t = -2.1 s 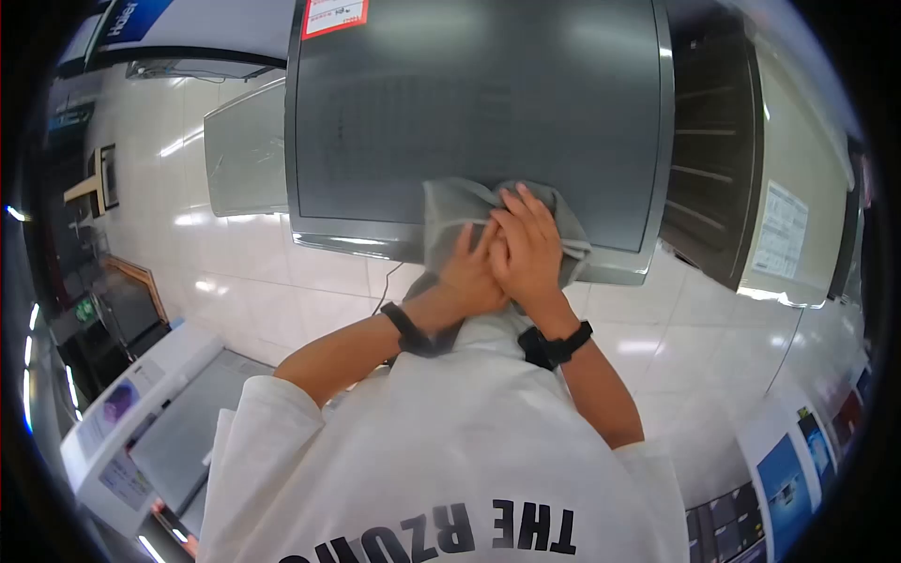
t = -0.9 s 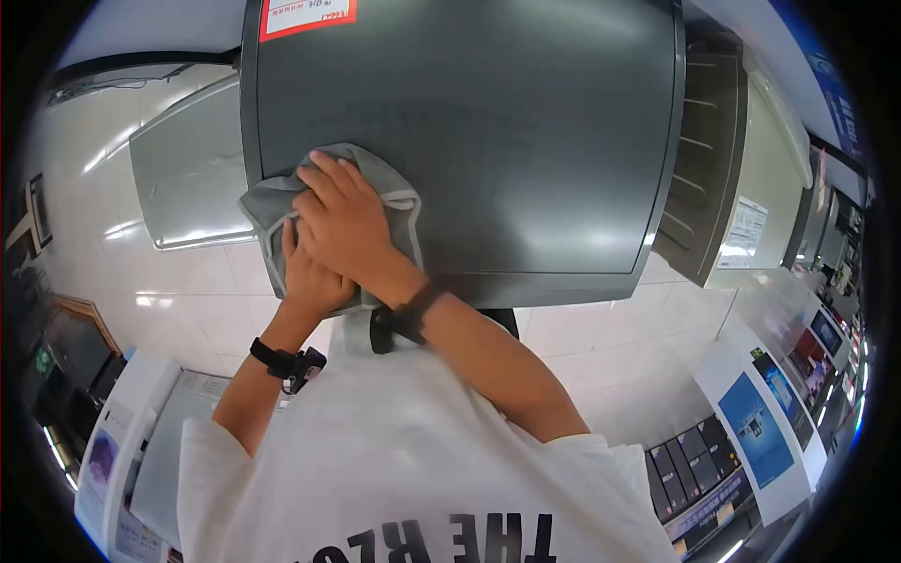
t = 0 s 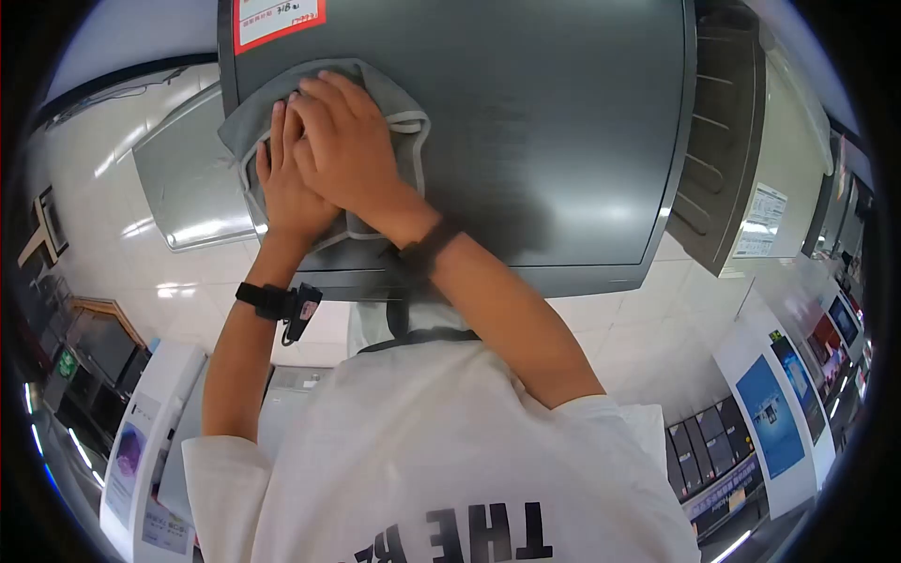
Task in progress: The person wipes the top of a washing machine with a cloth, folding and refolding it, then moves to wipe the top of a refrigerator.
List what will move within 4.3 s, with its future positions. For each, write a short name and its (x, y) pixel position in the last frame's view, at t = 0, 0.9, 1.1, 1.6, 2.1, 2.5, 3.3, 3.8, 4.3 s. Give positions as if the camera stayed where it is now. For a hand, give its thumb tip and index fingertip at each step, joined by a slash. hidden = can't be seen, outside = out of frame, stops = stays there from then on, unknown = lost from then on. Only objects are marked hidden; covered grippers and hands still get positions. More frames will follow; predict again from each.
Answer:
gray cloth with light trim: (329, 152) (353, 201) (342, 178) (346, 128) (357, 150) (371, 220) (365, 203) (370, 223) (356, 169)
left hand: (343, 157)/(315, 110) (342, 204)/(334, 164) (347, 169)/(327, 127) (362, 116)/(342, 73) (358, 139)/(341, 94) (327, 221)/(313, 184) (322, 198)/(306, 157) (329, 227)/(314, 187) (296, 160)/(300, 123)
right hand: (298, 136)/(301, 106) (349, 209)/(339, 172) (328, 174)/(322, 137) (327, 134)/(326, 88) (345, 150)/(334, 114) (379, 212)/(365, 178) (379, 184)/(368, 159) (402, 207)/(398, 169) (381, 181)/(366, 149)

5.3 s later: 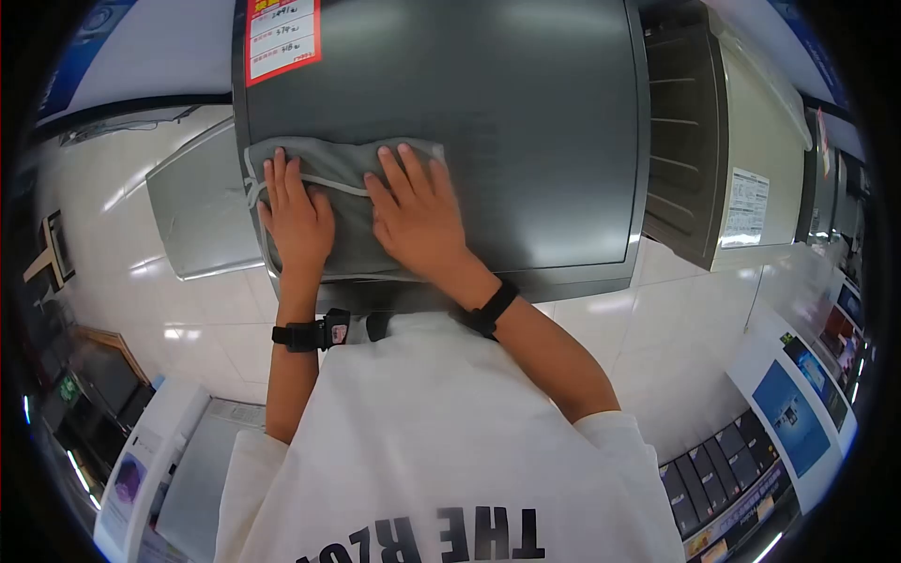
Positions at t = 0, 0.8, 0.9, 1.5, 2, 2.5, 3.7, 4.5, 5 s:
gray cloth with light trim: (352, 208) (330, 144) (330, 146) (356, 214) (355, 202) (359, 163) (470, 90) (467, 137) (465, 167)
left hand: (310, 191)/(293, 158) (306, 108)/(296, 78) (306, 115)/(295, 85) (327, 220)/(306, 186) (318, 189)/(299, 155) (321, 152)/(304, 117) (434, 55)/(428, 19) unknown
right hand: (381, 217)/(373, 180) (345, 149)/(341, 119) (347, 149)/(343, 123) (381, 182)/(379, 156) (394, 187)/(388, 164) (390, 137)/(386, 120) (543, 53)/(535, 28) unknown

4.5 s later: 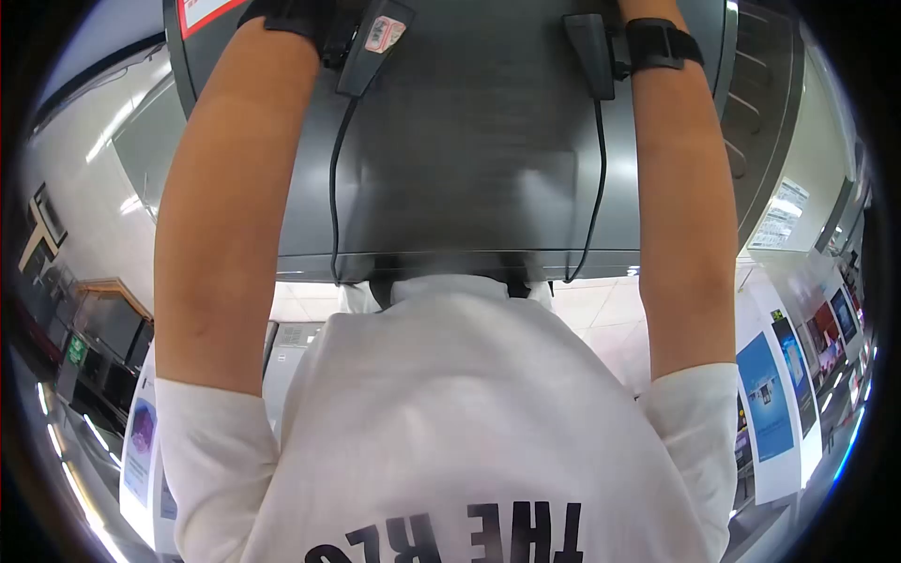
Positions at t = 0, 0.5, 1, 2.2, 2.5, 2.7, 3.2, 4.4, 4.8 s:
gray cloth with light trim: (490, 89) (483, 130) (486, 9) (495, 6) (476, 101) (466, 225) (476, 230) (475, 199) (482, 114)

